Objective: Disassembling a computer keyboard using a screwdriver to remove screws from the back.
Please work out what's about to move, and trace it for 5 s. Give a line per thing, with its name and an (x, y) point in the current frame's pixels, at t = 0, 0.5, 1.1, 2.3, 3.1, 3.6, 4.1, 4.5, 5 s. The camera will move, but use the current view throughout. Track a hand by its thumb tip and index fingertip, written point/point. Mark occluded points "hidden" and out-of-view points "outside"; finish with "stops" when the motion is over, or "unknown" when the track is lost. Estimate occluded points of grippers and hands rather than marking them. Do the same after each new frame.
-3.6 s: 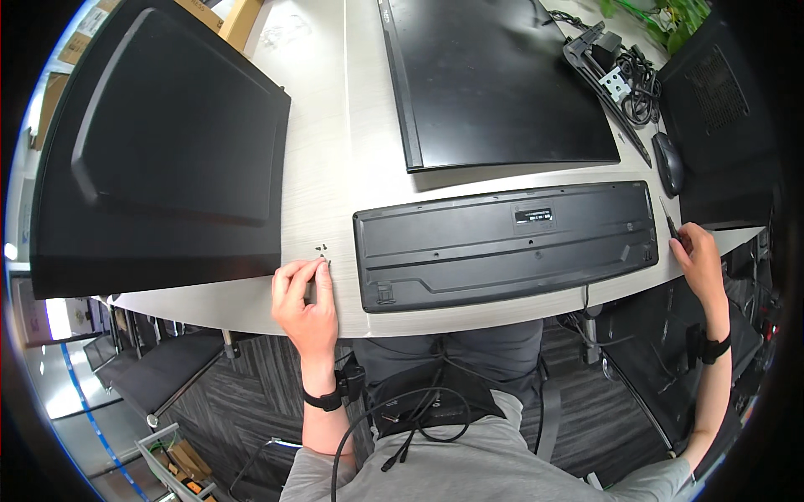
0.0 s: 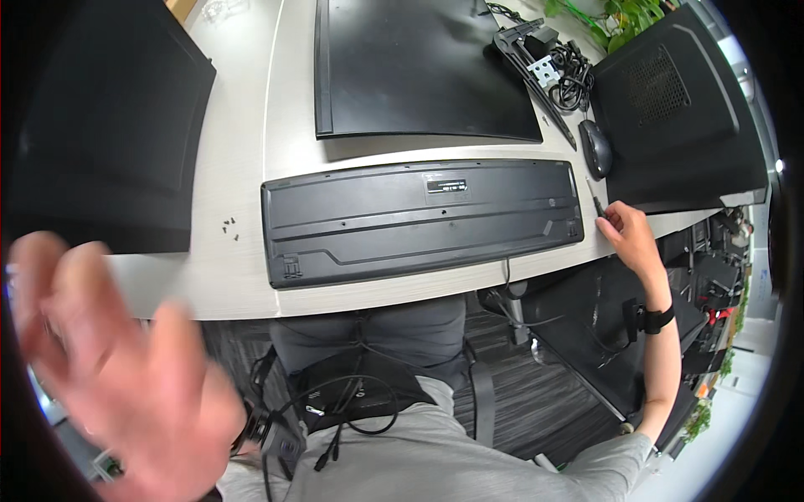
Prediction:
black-handled screwdriver: (598, 206) (597, 208) (597, 211) (594, 204) (606, 218) (586, 248) (514, 233) (437, 244) (381, 211)
right hand: (600, 220)/(609, 218) (600, 223)/(609, 222) (599, 224)/(607, 223) (595, 217)/(604, 214) (613, 235)/(620, 225) (592, 267)/(602, 238) (515, 254)/(520, 215) (449, 266)/(440, 228) (390, 223)/(392, 192)

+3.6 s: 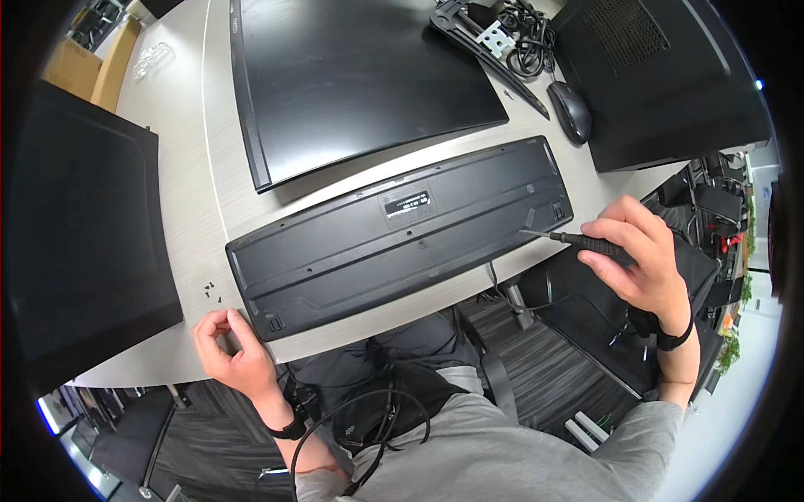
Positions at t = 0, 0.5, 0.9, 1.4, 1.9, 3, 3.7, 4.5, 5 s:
black-handled screwdriver: (573, 240) (481, 255) (397, 287) (332, 265) (340, 308) (403, 316) (443, 310) (498, 299) (500, 287)
left hand: (227, 312)/(224, 314) (239, 310)/(235, 311) (240, 316)/(223, 314) (243, 314)/(233, 309) (239, 313)/(235, 311) (241, 314)/(224, 308) (302, 317)/(245, 266) (327, 359)/(258, 263) (315, 358)/(266, 286)
right hand: (582, 258)/(589, 228) (488, 274)/(483, 238) (416, 303)/(393, 275) (346, 273)/(335, 248) (348, 320)/(342, 294) (412, 319)/(414, 299) (448, 306)/(447, 289) (474, 295)/(475, 297) (489, 287)/(490, 274)

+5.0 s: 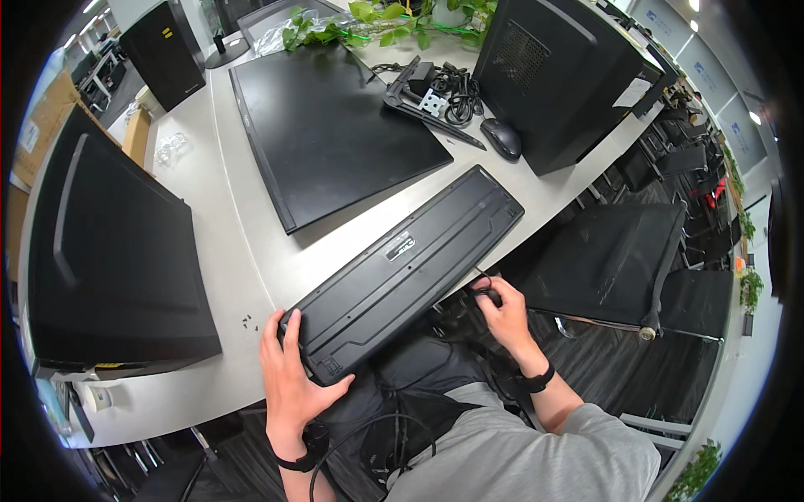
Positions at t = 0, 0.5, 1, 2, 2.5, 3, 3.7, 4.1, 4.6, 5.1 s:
black keyboard: (408, 272) (411, 281) (405, 295) (434, 281) (375, 318) (373, 311) (419, 276) (416, 280) (422, 285) (417, 272)
black-handled screwdriver: (487, 294) (478, 315) (486, 324) (518, 263) (429, 248) (390, 248) (411, 228) (408, 186) (417, 150) (460, 136)
left hand: (340, 378)/(294, 311) (362, 387)/(304, 329) (370, 399)/(315, 351) (362, 433)/(332, 358) (334, 364)/(354, 333) (388, 356)/(392, 336) (436, 308)/(456, 304) (440, 308)/(464, 305) (438, 317)/(461, 313) (429, 302)/(449, 295)
right hand: (478, 296)/(476, 286) (480, 309)/(459, 290) (487, 297)/(456, 303) (481, 256)/(479, 262) (399, 286)/(421, 280) (390, 292)/(398, 272) (417, 260)/(421, 236) (414, 230)/(406, 211) (410, 180)/(406, 169) (455, 165)/(458, 158)

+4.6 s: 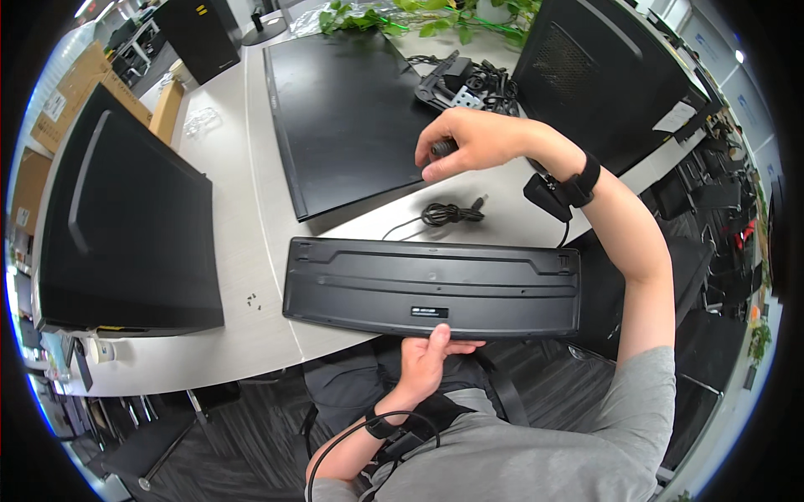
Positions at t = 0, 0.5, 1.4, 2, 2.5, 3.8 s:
black keyboard: (430, 287) (428, 274) (404, 265) (405, 261) (406, 251) (308, 290)
black-handled screwdriver: (441, 149) (488, 140) (479, 275) (525, 238) (534, 237) (284, 255)
left hand: (440, 323)/(465, 322) (434, 307)/(456, 302) (433, 283)/(473, 290) (342, 340)/(345, 327) (330, 342)/(261, 301) (277, 315)/(262, 305)
right hand: (429, 180)/(428, 167) (479, 169)/(484, 162) (494, 278)/(489, 265) (524, 256)/(525, 228) (525, 264)/(526, 213) (275, 287)/(274, 269)

